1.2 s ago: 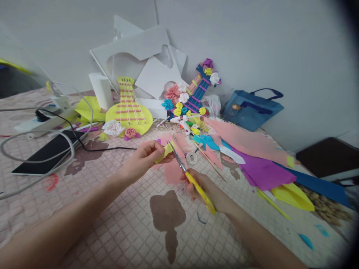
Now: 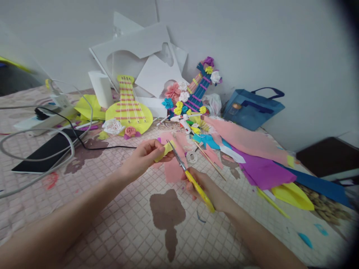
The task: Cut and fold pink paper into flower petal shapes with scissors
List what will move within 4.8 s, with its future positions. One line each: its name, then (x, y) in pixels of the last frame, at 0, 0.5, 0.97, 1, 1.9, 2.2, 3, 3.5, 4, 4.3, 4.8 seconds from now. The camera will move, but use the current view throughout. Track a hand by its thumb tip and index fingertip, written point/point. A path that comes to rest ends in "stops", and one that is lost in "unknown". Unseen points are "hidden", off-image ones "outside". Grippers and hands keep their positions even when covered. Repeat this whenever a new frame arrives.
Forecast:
scissors with yellow and red handles: (186, 171) (185, 170) (193, 163) (194, 161) (210, 149) (209, 147) (194, 156) (193, 156) (193, 156) (193, 162) (191, 186)
yellow paper piece: (164, 151) (164, 150) (155, 142) (156, 140) (190, 142) stops
small folded yellow paper strip: hidden hidden hidden hidden hidden (182, 153) (182, 172) (182, 174) (182, 174) (170, 163) (159, 166)
left hand: (165, 149)/(162, 154) (165, 149)/(162, 154) (160, 139)/(156, 143) (162, 138)/(157, 142) (182, 153)/(184, 154) (183, 152)/(183, 154) (182, 171)/(178, 173) (183, 173)/(178, 176) (182, 174)/(178, 177) (172, 164)/(166, 166) (162, 165)/(155, 167)
right hand: (182, 185)/(187, 184) (183, 184)/(189, 185) (201, 164)/(190, 178) (202, 162)/(191, 177) (217, 149)/(202, 162) (207, 154)/(200, 161) (185, 174)/(187, 170) (185, 174)/(187, 170) (183, 172)/(187, 169) (193, 169)/(191, 177) (191, 202)/(195, 203)

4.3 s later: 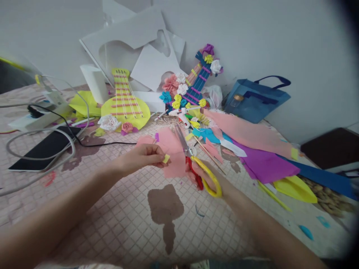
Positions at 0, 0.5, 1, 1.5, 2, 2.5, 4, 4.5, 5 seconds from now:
scissors with yellow and red handles: (190, 156) (188, 180) (186, 180) stops
small folded yellow paper strip: (166, 158) (155, 162) (152, 162) stops
left hand: (168, 159)/(163, 162) (157, 160)/(150, 163) (156, 161)/(150, 164) (155, 161)/(149, 164) (155, 162)/(149, 164) stops
right hand: (190, 164)/(189, 171) (188, 197)/(192, 198) (188, 197)/(195, 196) (190, 195)/(197, 196) (189, 198)/(196, 196) stops

